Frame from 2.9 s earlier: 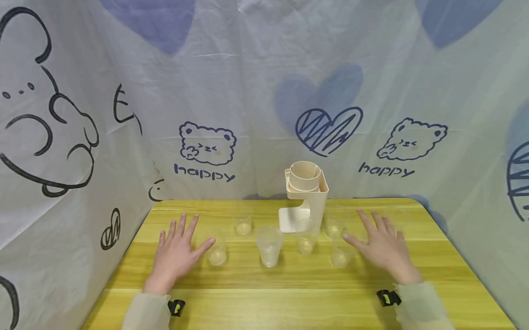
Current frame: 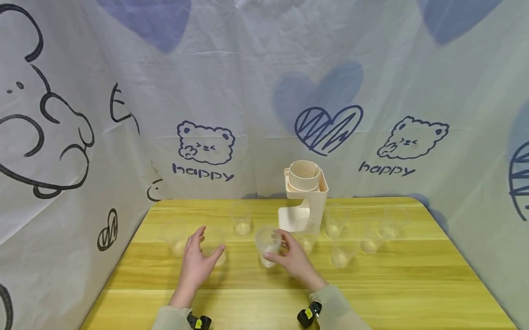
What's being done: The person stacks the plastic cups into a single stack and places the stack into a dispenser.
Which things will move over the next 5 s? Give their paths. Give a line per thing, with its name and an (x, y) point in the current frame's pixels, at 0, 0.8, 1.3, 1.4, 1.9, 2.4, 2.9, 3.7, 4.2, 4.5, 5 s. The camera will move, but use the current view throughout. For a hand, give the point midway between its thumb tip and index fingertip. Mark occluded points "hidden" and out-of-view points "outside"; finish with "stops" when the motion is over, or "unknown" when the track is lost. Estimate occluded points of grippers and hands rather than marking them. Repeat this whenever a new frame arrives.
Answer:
clear plastic cup: (215, 247) (215, 247) (215, 248) (216, 247) (223, 235) (236, 225) (252, 225) (265, 230) (266, 238) (267, 241) (268, 245)
left hand: (215, 232) (214, 234) (216, 234) (216, 233) (222, 224) (233, 216) (247, 216) (259, 222) (262, 229) (263, 234) (263, 238)

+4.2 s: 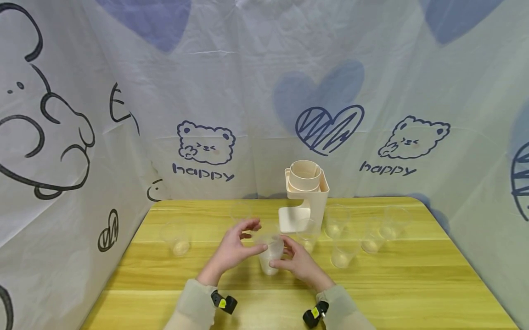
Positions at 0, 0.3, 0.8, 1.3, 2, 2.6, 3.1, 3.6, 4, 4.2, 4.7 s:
left hand: (262, 229) (263, 234) (264, 238) (264, 239) (264, 240) (250, 231) (238, 213) stops

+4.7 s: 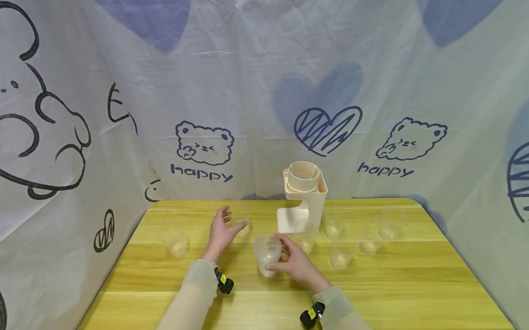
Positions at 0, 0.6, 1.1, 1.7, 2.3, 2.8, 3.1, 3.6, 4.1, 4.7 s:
clear plastic cup: (240, 223) (239, 223) (239, 222) (240, 219) (252, 226) (263, 233) (265, 235) (267, 240) (267, 243) (267, 247)
left hand: (238, 211) (236, 210) (234, 208) (237, 209) (248, 217) (259, 224) (261, 227) (262, 233) (260, 236) (261, 239)

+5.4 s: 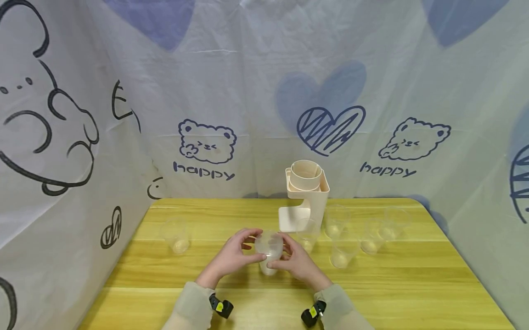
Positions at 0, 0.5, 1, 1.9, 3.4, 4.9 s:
clear plastic cup: (178, 238) (178, 238) (178, 238) (178, 238) (178, 239) (186, 227)
left hand: (263, 239) (261, 238) (231, 222) (174, 215) (176, 226) (190, 212)

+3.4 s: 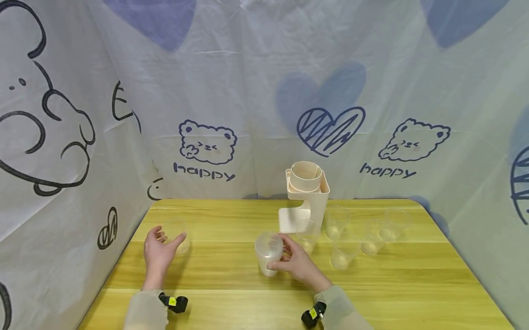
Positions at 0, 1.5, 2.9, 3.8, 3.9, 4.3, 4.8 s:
clear plastic cup: (178, 239) (187, 226) (249, 225) (263, 229) (264, 230) (266, 235) (267, 240)
left hand: (176, 227) (190, 213) (246, 215) (258, 221) (259, 222) (261, 227) (263, 232)

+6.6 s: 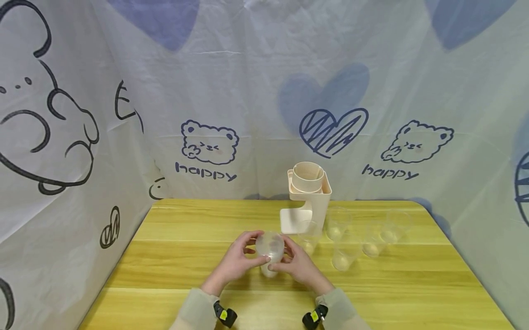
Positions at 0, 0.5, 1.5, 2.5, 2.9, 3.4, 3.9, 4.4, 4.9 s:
right hand: (269, 245) (269, 245) (294, 229) (300, 223) (300, 224) (303, 226) stops

